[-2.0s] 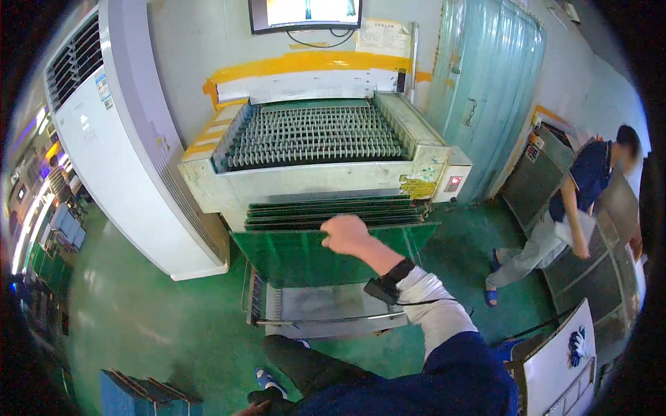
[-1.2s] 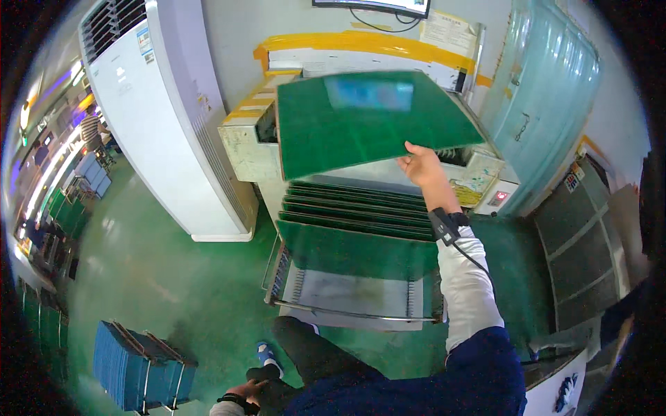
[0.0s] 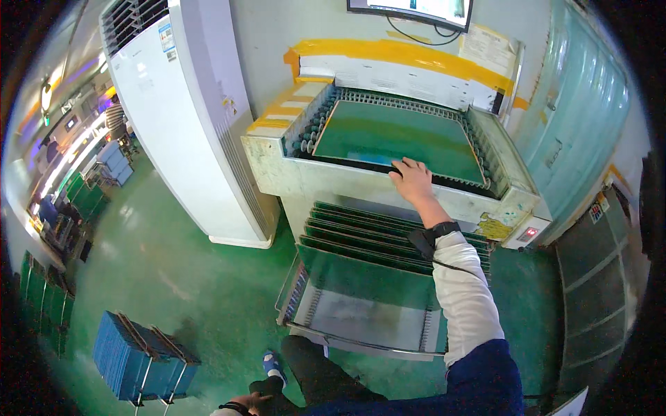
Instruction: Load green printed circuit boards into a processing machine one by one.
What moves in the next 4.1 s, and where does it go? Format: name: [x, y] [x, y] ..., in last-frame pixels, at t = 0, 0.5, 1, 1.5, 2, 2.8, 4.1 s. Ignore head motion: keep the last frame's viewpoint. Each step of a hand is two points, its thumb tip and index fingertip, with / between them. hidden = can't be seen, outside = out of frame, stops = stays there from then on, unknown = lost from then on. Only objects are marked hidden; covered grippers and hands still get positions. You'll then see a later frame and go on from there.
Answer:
right hand: [393, 175]/[397, 162] [391, 163]/[398, 149] [386, 236]/[387, 222] [393, 287]/[394, 267] [390, 276]/[396, 267] stops

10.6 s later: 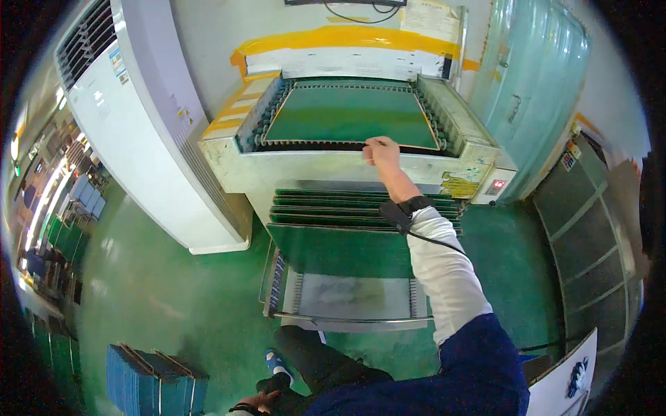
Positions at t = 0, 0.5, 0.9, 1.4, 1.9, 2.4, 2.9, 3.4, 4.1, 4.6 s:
green printed circuit board: [351, 116] [332, 113] stops
right hand: [367, 140]/[365, 143] [367, 149]/[377, 135] [364, 167]/[369, 154] [355, 245]/[353, 231] [354, 245]/[356, 232] [363, 237]/[368, 226] stops

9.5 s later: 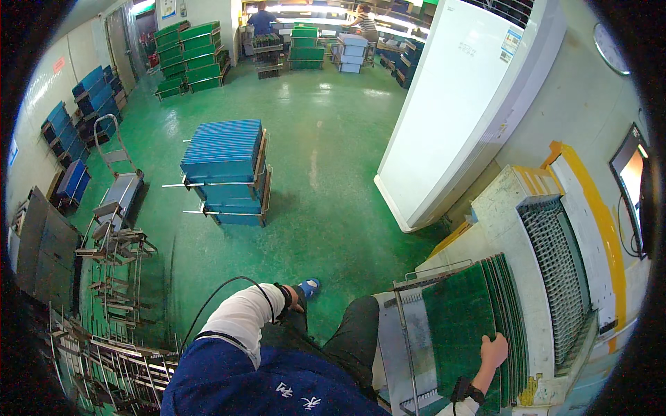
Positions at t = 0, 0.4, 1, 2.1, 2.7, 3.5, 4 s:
green printed circuit board: [458, 328] [459, 332] [498, 329] [567, 285] [569, 279] [570, 271] [570, 271]
left hand: [297, 311]/[289, 301] [300, 310]/[295, 303] [276, 308]/[303, 311] [282, 310]/[307, 312] [275, 309]/[300, 312] [283, 313]/[300, 310] [273, 309]/[300, 310]
right hand: [484, 340]/[497, 335] [485, 343]/[496, 340] [523, 336]/[533, 334] [559, 316]/[556, 318] [556, 307]/[553, 308] [552, 299]/[560, 297] [504, 328]/[514, 321]

